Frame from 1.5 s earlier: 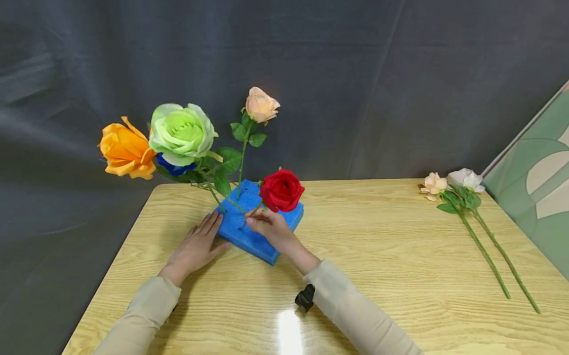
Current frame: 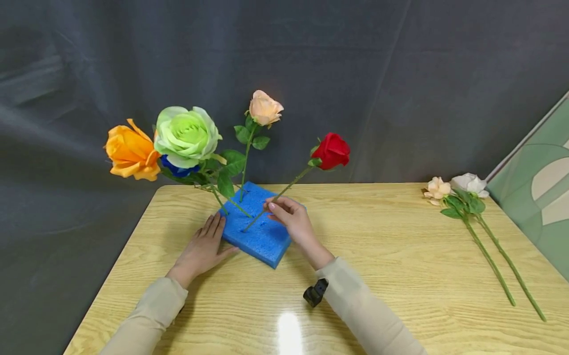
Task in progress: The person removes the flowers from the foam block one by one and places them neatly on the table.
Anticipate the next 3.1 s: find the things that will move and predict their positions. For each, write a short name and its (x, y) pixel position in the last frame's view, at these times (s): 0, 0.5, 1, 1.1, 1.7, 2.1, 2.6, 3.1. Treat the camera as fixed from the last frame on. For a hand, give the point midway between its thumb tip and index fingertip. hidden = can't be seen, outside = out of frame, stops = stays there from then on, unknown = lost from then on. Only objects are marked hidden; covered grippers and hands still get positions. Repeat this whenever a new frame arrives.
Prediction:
red rose: (331, 152) (357, 144) (369, 141) (369, 141) (364, 134) (361, 134) (363, 137) (371, 134)
right hand: (274, 204) (293, 197) (310, 193) (314, 192) (330, 194) (339, 198) (351, 201) (364, 198)

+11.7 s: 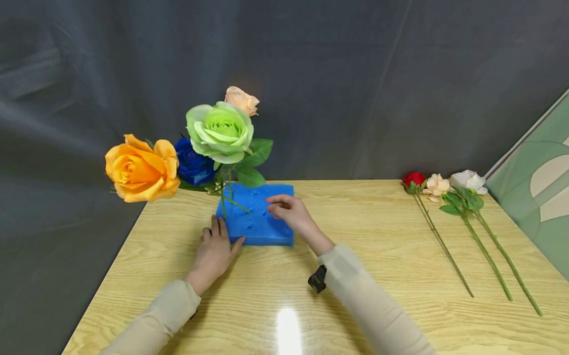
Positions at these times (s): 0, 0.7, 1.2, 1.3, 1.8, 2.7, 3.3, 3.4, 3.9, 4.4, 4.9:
light green rose: (220, 131) (239, 127) (262, 120) (257, 119) (259, 120) (267, 127) (285, 124) (289, 123) (301, 123) (305, 120) (312, 118)
dark blue rose: (193, 163) (208, 163) (231, 162) (229, 163) (231, 165) (231, 165) (247, 163) (249, 162) (262, 161) (268, 159) (276, 158)
large orange rose: (142, 171) (159, 181) (193, 186) (191, 187) (194, 191) (194, 191) (206, 186) (208, 184) (218, 178) (226, 172) (239, 167)
right hand: (274, 204) (266, 207) (261, 210) (259, 211) (251, 215) (243, 213) (247, 210) (247, 209) (250, 208) (253, 205) (255, 203)

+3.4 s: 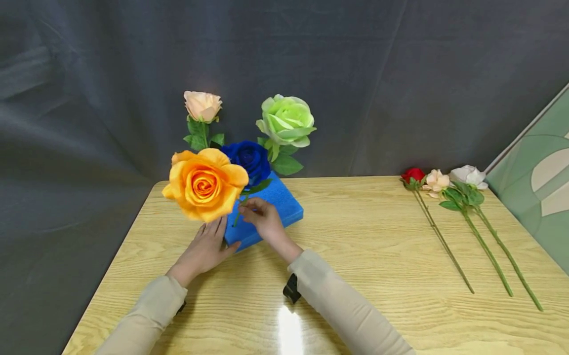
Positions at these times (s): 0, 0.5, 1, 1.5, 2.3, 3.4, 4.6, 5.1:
light green rose: (286, 121) (298, 121) (303, 118) (310, 116) (315, 115) (361, 97) (378, 87) (389, 81)
dark blue rose: (247, 162) (260, 160) (266, 158) (274, 157) (282, 158) (322, 160) (322, 174) (322, 174)
large orange rose: (205, 184) (215, 178) (224, 172) (237, 166) (248, 163) (125, 176) stops
right hand: (246, 209) (249, 207) (252, 204) (253, 202) (257, 196) (294, 184) (320, 183) (346, 186)

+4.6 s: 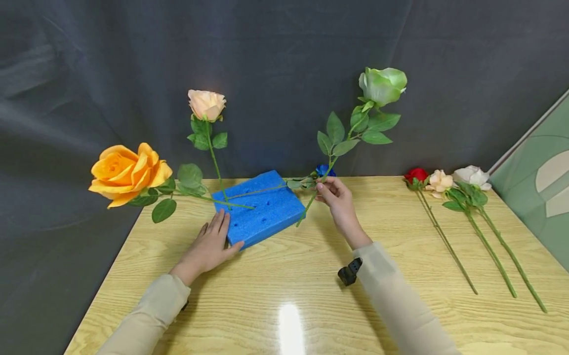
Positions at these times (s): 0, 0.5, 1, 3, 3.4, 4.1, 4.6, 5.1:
light green rose: (382, 87) (394, 80) (384, 84) (391, 150) (390, 156) (389, 166) (387, 170) (386, 171)
right hand: (324, 183) (349, 186) (381, 192) (424, 230) (422, 234) (425, 238) (428, 238) (429, 239)

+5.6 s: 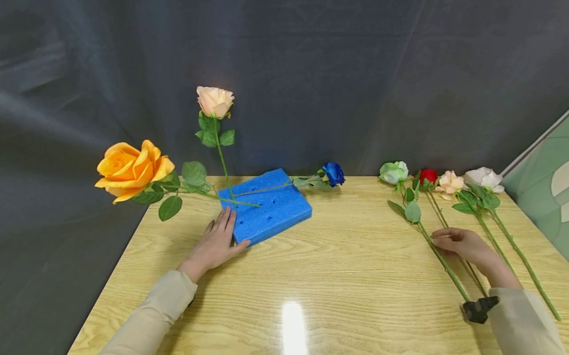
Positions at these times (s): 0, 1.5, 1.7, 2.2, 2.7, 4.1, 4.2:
right hand: (440, 238) (323, 202) (313, 201) (300, 195) (292, 195) (292, 186) (292, 186)

